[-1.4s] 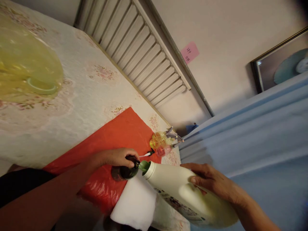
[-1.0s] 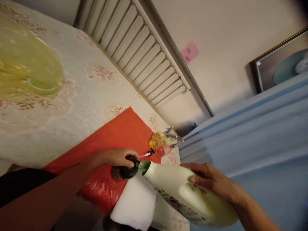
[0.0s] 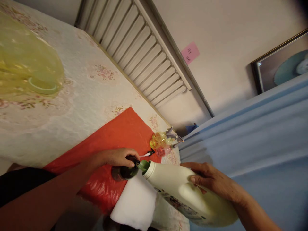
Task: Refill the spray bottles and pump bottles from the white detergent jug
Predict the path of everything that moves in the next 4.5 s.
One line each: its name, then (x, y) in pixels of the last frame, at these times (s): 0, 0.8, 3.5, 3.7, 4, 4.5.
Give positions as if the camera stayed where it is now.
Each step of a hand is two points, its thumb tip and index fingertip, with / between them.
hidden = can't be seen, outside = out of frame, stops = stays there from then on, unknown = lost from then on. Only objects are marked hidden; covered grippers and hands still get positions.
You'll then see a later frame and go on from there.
white detergent jug: (187, 192) (186, 192) (135, 124) stops
black pump head with tube: (151, 153) (151, 153) hidden (158, 148) (179, 145) (154, 156)

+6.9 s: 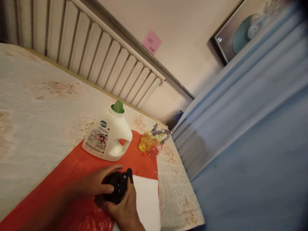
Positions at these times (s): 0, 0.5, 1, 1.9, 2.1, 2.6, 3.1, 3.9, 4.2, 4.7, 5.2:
white detergent jug: (108, 136) (108, 136) (108, 136) (108, 136) (109, 139) (119, 126) (112, 155) (101, 180) (101, 180) (103, 177) (103, 177)
dark green pump bottle: (113, 190) (149, 156) stops
black pump head with tube: (126, 178) (160, 148) stops
right hand: (103, 200)/(119, 173) (147, 156)/(156, 149) (153, 167)/(157, 160) (131, 153)/(134, 144) (123, 140)/(125, 137) (130, 127)/(132, 126) (128, 156)/(128, 151) (125, 178)/(123, 170) (124, 179)/(123, 172) (134, 187)/(137, 170) (153, 200)/(152, 197)

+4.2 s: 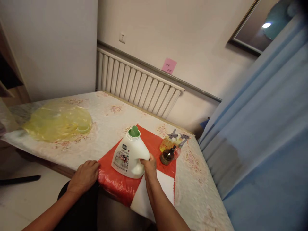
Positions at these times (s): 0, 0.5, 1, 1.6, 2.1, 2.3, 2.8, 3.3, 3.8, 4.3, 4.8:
left hand: (98, 169)/(101, 167) (98, 169)/(100, 166) (119, 180)/(121, 178) (154, 181)/(155, 184) (154, 179)/(156, 180) (154, 179)/(156, 180) (153, 176)/(152, 165) (150, 177)/(151, 163) stops
right hand: (142, 159)/(142, 156) (148, 167)/(152, 157) (163, 183)/(163, 182) (164, 188)/(162, 185) (164, 189)/(162, 186) (164, 189)/(161, 186) (162, 190)/(167, 174) (163, 189)/(169, 172) stops

